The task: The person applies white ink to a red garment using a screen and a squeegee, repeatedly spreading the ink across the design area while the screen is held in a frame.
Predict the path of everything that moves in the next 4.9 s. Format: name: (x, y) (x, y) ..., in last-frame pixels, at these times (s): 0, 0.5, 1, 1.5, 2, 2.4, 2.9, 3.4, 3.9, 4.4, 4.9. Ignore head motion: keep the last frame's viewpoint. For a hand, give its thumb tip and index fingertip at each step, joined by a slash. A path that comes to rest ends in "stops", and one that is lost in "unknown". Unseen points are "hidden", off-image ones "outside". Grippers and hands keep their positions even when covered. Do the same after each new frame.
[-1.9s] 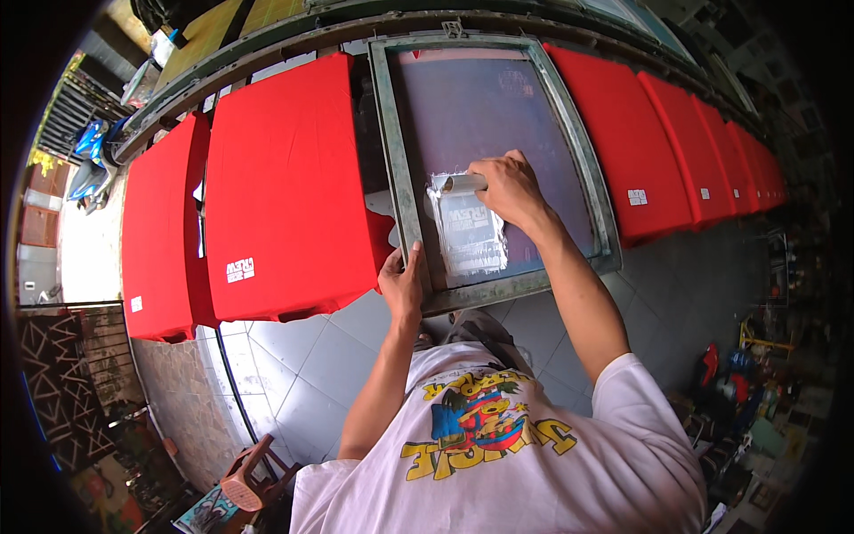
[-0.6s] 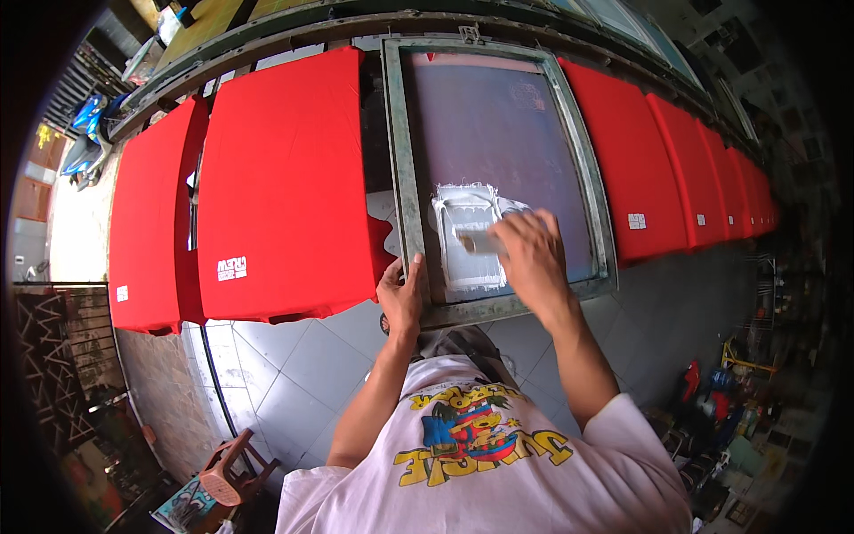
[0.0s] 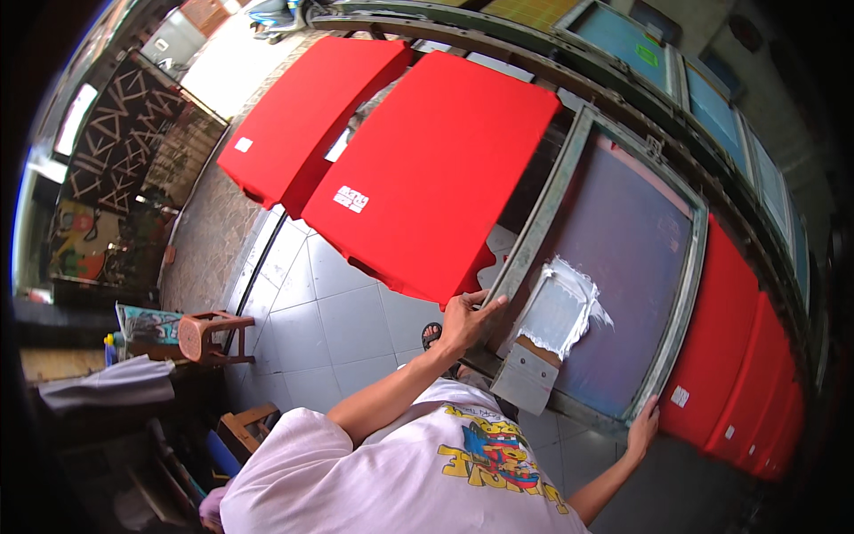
metal-framed printing screen: (603, 267) (590, 256) (440, 186) (438, 181) (449, 185) (451, 193) (432, 185) (430, 183) stops
small metal-handled squeegee: (527, 376) (499, 363) (355, 289) (356, 276) (334, 270) (351, 269) (363, 248) (399, 202) (357, 270) (371, 257) (355, 266)
left hand: (503, 299)/(499, 296) (463, 289)/(457, 281) (319, 217)/(320, 227) (320, 206)/(320, 219) (312, 204)/(314, 216) (318, 203)/(328, 213) (322, 227)/(329, 214) stops
right hand: (654, 393)/(659, 400) (659, 385)/(645, 388) (531, 316)/(520, 330) (526, 296)/(522, 309) (403, 265)/(437, 250) (323, 272)/(332, 267) (355, 248)/(355, 234) (388, 206)/(385, 194) (342, 272)/(342, 252) (355, 258)/(355, 240) (337, 265)/(341, 248)

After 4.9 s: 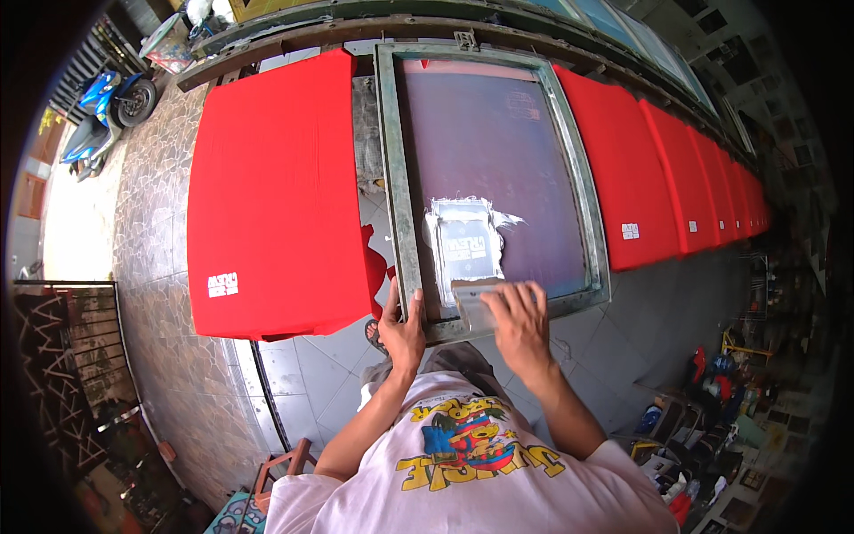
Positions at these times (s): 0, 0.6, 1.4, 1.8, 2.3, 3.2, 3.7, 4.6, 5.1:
small metal-handled squeegee: (479, 302) (467, 329) (455, 335) (447, 330) (449, 332) (466, 303) (477, 298) (461, 245) (468, 324)
left hand: (418, 293)/(396, 277) (404, 295)/(382, 280) (399, 303)/(371, 293) (395, 298)/(365, 291) (395, 298)/(362, 293) (404, 289)/(390, 283) (405, 287)/(392, 281) stops
right hand: (494, 310)/(486, 293) (607, 241)/(607, 249) (600, 229)/(590, 244) (595, 234)/(589, 243) (592, 240)/(590, 245) (491, 307)/(483, 293) (510, 306)/(497, 286) (490, 250)/(477, 239) (489, 330)/(478, 313)

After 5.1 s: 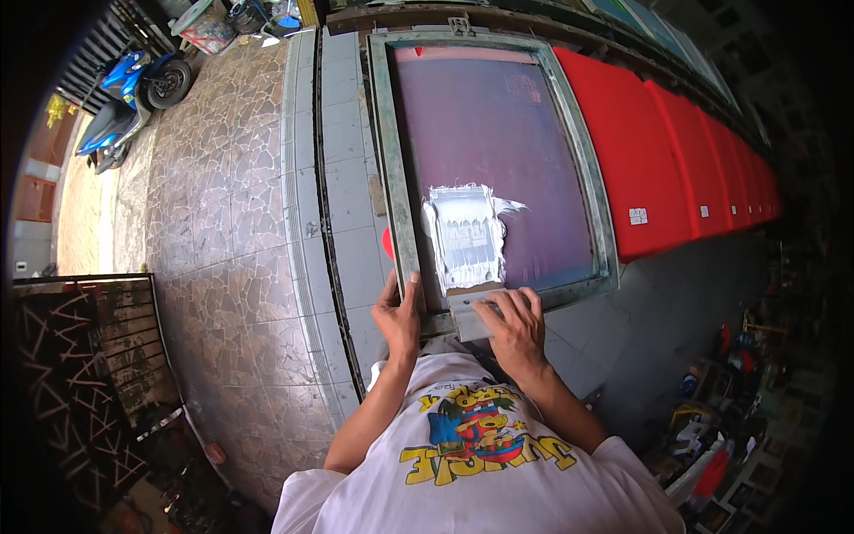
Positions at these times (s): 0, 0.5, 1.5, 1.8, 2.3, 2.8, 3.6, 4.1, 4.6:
metal-framed printing screen: (490, 170) (488, 171) (499, 170) (501, 173) (599, 217) (662, 347) (730, 343) (755, 332) (766, 319)
small metal-handled squeegee: (476, 310) (459, 215) (467, 319) (466, 316) (528, 352) (583, 391) (696, 348) (735, 315) (754, 304)
left hand: (414, 275)/(407, 269) (415, 275)/(403, 265) (389, 271)/(398, 292) (392, 262)/(394, 293) (503, 289)/(486, 277) (633, 337)/(609, 318) (717, 304)/(702, 303) (750, 288)/(741, 284) (762, 282)/(755, 279)
right hand: (493, 317)/(481, 300) (484, 219)/(473, 208) (611, 237)/(612, 243) (611, 207)/(600, 218) (672, 310)/(662, 309) (641, 444)/(657, 440) (712, 416)/(699, 418) (738, 389)/(727, 391) (757, 364)/(748, 368)

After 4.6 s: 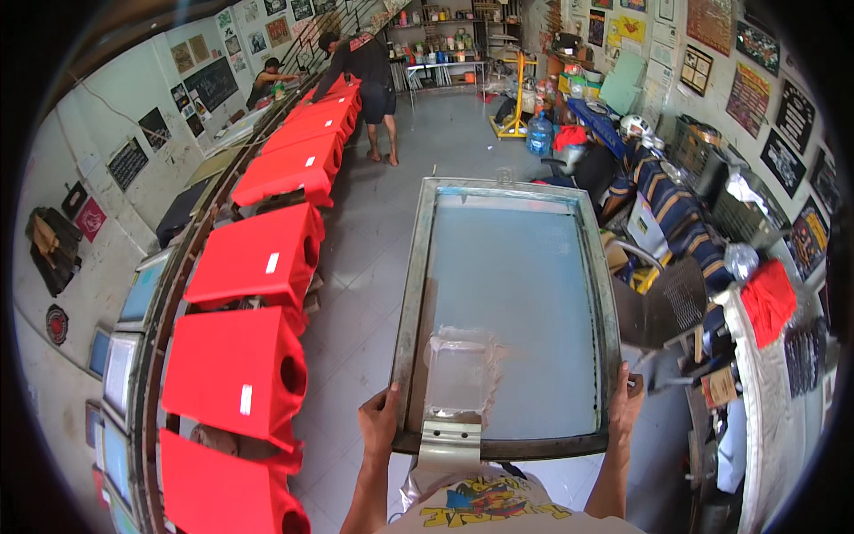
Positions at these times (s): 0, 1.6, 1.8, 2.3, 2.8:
metal-framed printing screen: (510, 316) (450, 77) (453, 74) (445, 61) (439, 50)
small metal-handled squeegee: (450, 443) (430, 96) (433, 91) (436, 74) (425, 59)
left hand: (396, 386)/(393, 392) (410, 89)/(411, 96) (413, 84)/(414, 91) (416, 70)/(418, 75) (410, 56)/(413, 60)
right hand: (625, 365)/(623, 380) (493, 85)/(496, 94) (493, 84)/(496, 90) (481, 64)/(482, 70) (467, 55)/(468, 59)

